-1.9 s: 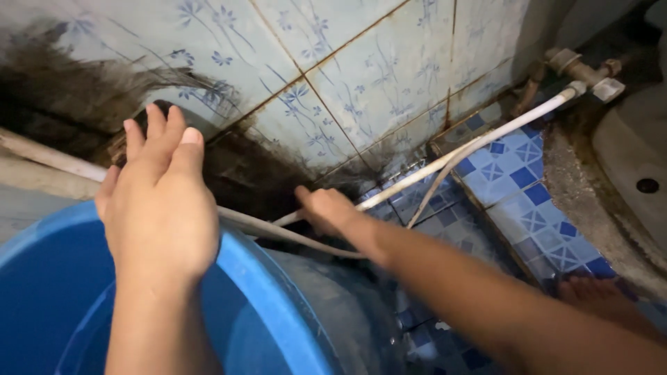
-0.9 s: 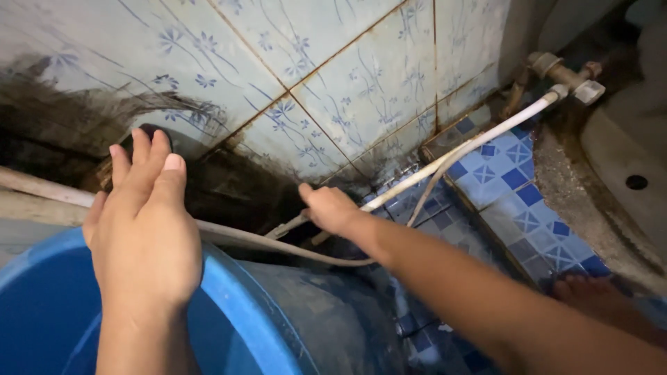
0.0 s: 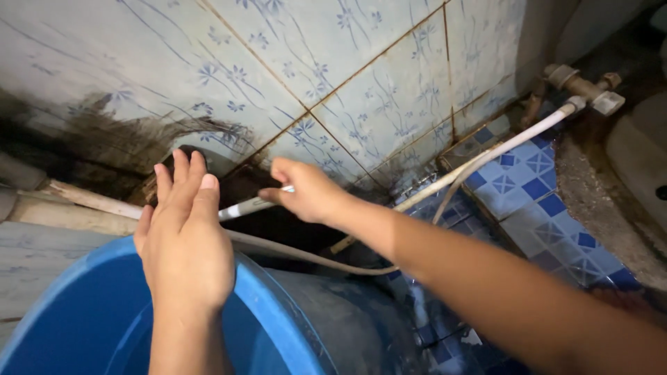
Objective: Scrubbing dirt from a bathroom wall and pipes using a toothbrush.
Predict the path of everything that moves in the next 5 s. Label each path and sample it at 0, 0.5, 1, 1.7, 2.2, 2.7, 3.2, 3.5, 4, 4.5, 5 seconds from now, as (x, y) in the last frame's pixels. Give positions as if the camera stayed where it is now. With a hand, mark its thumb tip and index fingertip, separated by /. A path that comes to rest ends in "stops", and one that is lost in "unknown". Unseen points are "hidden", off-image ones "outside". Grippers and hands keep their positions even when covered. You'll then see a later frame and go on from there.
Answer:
white long-handled scrub brush: (261, 202) (323, 201) (347, 219) (378, 207) (386, 206) (376, 201) (404, 191) (384, 194) (317, 181) (287, 175) (324, 188)
left hand: (209, 182)/(196, 154) (211, 183)/(198, 155) (212, 181)/(199, 154) (210, 181)/(199, 153) (213, 179)/(200, 152) (227, 182)/(197, 151) (256, 235)/(173, 214) (251, 228)/(187, 205) (258, 232)/(189, 209) (248, 215)/(189, 186) (243, 219)/(180, 188)
right hand: (260, 191)/(288, 179) (332, 186)/(343, 172) (362, 217)/(364, 209) (402, 208)/(413, 198) (402, 203)/(404, 203) (392, 198)/(395, 196) (415, 197)/(426, 181) (392, 197)/(408, 187) (340, 185)/(358, 178) (322, 178)/(343, 176) (348, 194)/(370, 192)

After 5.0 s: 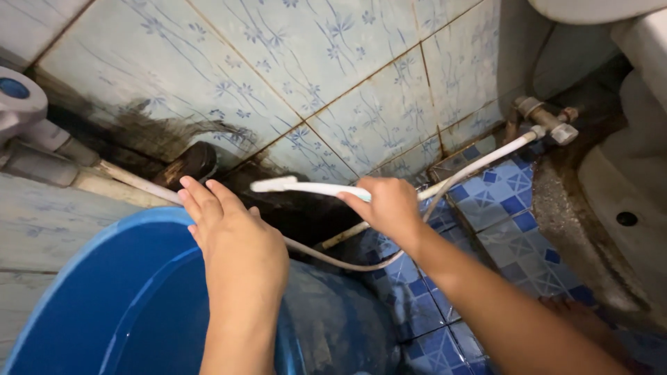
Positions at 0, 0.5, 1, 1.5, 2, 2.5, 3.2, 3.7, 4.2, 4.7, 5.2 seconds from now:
white long-handled scrub brush: (321, 189) (331, 196) (308, 202) (311, 198) (311, 191) (352, 157) (349, 167) (310, 170) (319, 148) (345, 135) (369, 126)
left hand: (255, 209)/(210, 182) (258, 211)/(214, 185) (256, 211)/(213, 183) (257, 210)/(215, 185) (259, 210)/(214, 183) (259, 210)/(215, 182) (259, 210)/(215, 181) (267, 210)/(225, 179) (261, 223)/(223, 179) (262, 224)/(221, 180) (264, 211)/(222, 179)
right hand: (340, 195)/(359, 195) (360, 217)/(371, 218) (333, 228)/(339, 240) (341, 217)/(352, 225) (337, 215)/(349, 222) (378, 178)/(393, 180) (369, 183)/(386, 186) (333, 184)/(354, 189) (335, 153)/(366, 147) (351, 147)/(393, 142) (369, 142)/(417, 135)

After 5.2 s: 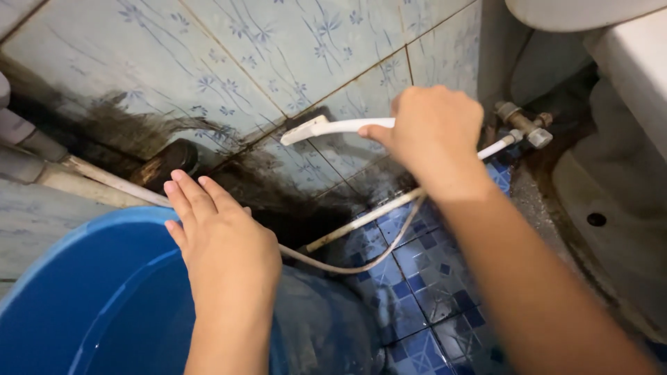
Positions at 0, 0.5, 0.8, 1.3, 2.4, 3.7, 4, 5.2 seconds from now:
white long-handled scrub brush: (352, 125) (317, 162) (360, 132) (327, 153) (349, 125) (316, 196) (358, 200) (283, 178)
left hand: (245, 212)/(200, 178) (248, 211)/(202, 179) (242, 214)/(197, 178) (246, 211)/(202, 179) (246, 215)/(200, 181) (247, 213)/(201, 183) (247, 214)/(200, 184) (250, 217)/(213, 182)
right hand: (353, 141)/(400, 134) (321, 174)/(356, 169) (363, 143)/(410, 136) (330, 162)/(367, 157) (353, 131)/(401, 128) (324, 199)/(355, 194) (357, 200)/(383, 197) (295, 182)/(336, 181)

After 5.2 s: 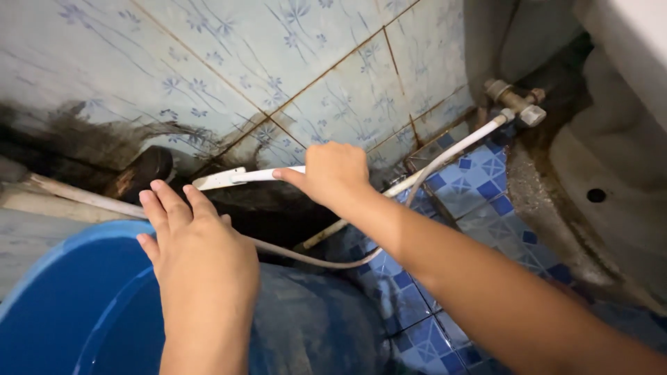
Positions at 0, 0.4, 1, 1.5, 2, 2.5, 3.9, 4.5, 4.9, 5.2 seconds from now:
white long-handled scrub brush: (264, 175) (294, 175) (381, 114) (389, 143) (371, 160) (383, 169) (379, 177) (370, 184) (360, 193) (367, 185)
left hand: (226, 219)/(184, 185) (283, 201)/(274, 193) (416, 139)/(431, 140) (403, 143)/(416, 138) (378, 186)/(368, 183) (371, 204)/(370, 174) (368, 206)/(371, 173) (362, 221)/(360, 191) (357, 226)/(352, 201) (362, 222)/(358, 191)
right hand: (275, 179)/(320, 174) (305, 177)/(331, 168) (423, 128)/(418, 115) (470, 132)/(464, 112) (458, 104)/(460, 86) (466, 131)/(450, 116) (463, 140)/(445, 123) (463, 138)/(445, 121) (462, 139)/(445, 121) (462, 139)/(437, 111)

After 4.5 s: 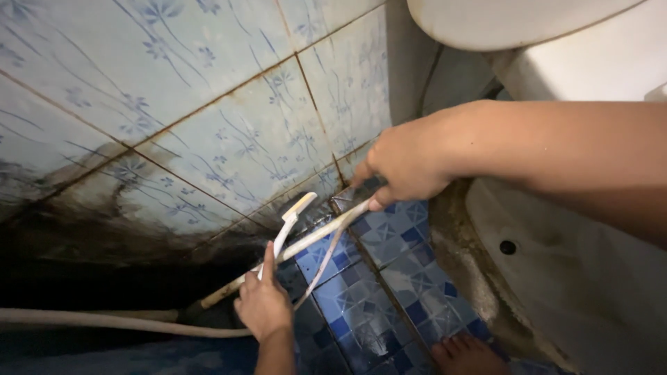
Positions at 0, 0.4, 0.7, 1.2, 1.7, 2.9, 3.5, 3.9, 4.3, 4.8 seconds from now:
white long-handled scrub brush: (280, 237) (268, 248) (276, 239) (276, 246) (277, 242) (275, 245) (283, 238) (278, 247) (285, 242) (283, 242)
left hand: (269, 282)/(268, 246) (263, 289)/(257, 259) (268, 285)/(264, 247) (264, 290)/(265, 256) (266, 284)/(265, 248) (266, 286)/(265, 251) (271, 277)/(273, 243) (267, 284)/(269, 250) (274, 280)/(274, 244) (269, 279)/(273, 244)
right hand: (374, 213)/(357, 185) (373, 213)/(357, 185) (374, 212)/(349, 172) (374, 214)/(347, 172) (443, 373)/(439, 359) (443, 371)/(440, 358) (443, 374)/(439, 361) (444, 374)/(437, 358) outside/(439, 364) (443, 372)/(438, 358)

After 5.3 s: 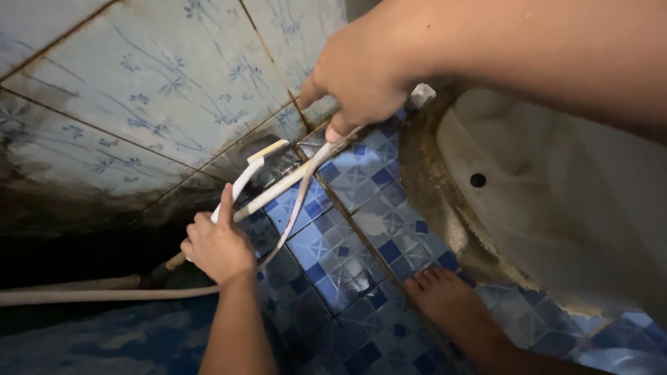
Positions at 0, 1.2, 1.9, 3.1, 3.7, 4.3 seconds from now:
white long-handled scrub brush: (240, 183) (215, 205) (231, 178) (231, 181) stops
left hand: (225, 222)/(226, 185) (215, 226)/(208, 204) (223, 225)/(218, 184) (219, 228)/(216, 190) (214, 230)/(208, 197) (220, 230)/(214, 192)
right hand: (418, 299)/(413, 285) (416, 295)/(411, 282) (331, 176)/(297, 130) (325, 172)/(285, 121) (316, 172)/(281, 121) (254, 159)/(203, 70)

